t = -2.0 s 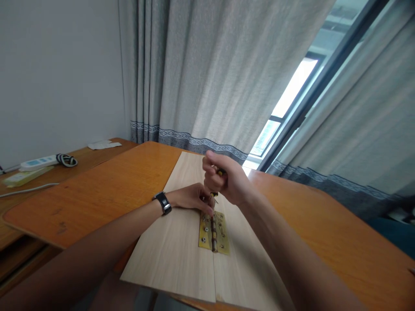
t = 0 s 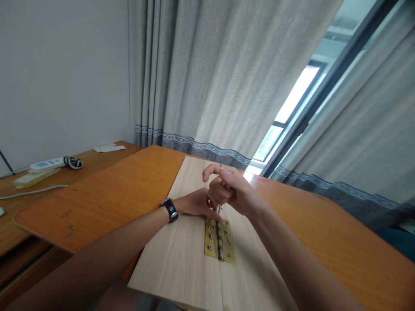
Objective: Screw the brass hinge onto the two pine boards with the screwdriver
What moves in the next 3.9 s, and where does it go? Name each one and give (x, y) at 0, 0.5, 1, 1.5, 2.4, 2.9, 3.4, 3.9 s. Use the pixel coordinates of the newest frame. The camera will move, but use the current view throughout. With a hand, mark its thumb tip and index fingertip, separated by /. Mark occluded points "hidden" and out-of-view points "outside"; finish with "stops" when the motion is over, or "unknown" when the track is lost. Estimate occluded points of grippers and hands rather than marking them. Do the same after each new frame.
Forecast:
yellow and black screwdriver: (221, 199) (219, 190) (221, 195) (225, 193) stops
small metal screw: hidden hidden (212, 219) (215, 220) (219, 220) stops
left hand: (225, 227)/(213, 212) (227, 224)/(211, 211) (224, 205)/(219, 206) (227, 206)/(215, 200) (228, 207)/(222, 206) (227, 205)/(218, 201) (228, 204)/(223, 204) (224, 208)/(217, 203)
right hand: (215, 169)/(206, 181) (223, 166)/(220, 162) (216, 179)/(215, 175) (225, 179)/(219, 166) (230, 183)/(222, 159) (228, 175)/(226, 169) (226, 179)/(223, 165) (222, 184)/(221, 164)

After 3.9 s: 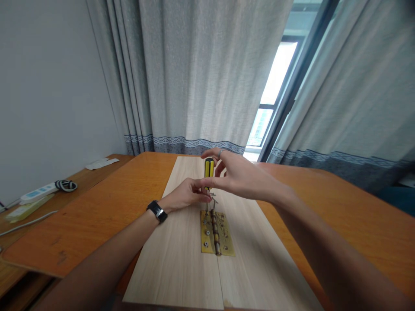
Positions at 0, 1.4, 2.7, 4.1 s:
yellow and black screwdriver: (208, 185) (207, 184) (208, 183) (224, 169)
small metal screw: (206, 214) (206, 214) (209, 209) (219, 195)
left hand: (214, 202)/(208, 198) (212, 201)/(208, 200) (215, 206)/(210, 203) (207, 193)/(210, 196)
right hand: (205, 179)/(202, 159) (209, 177)/(193, 155) (201, 181)/(203, 173) (225, 162)/(228, 166)

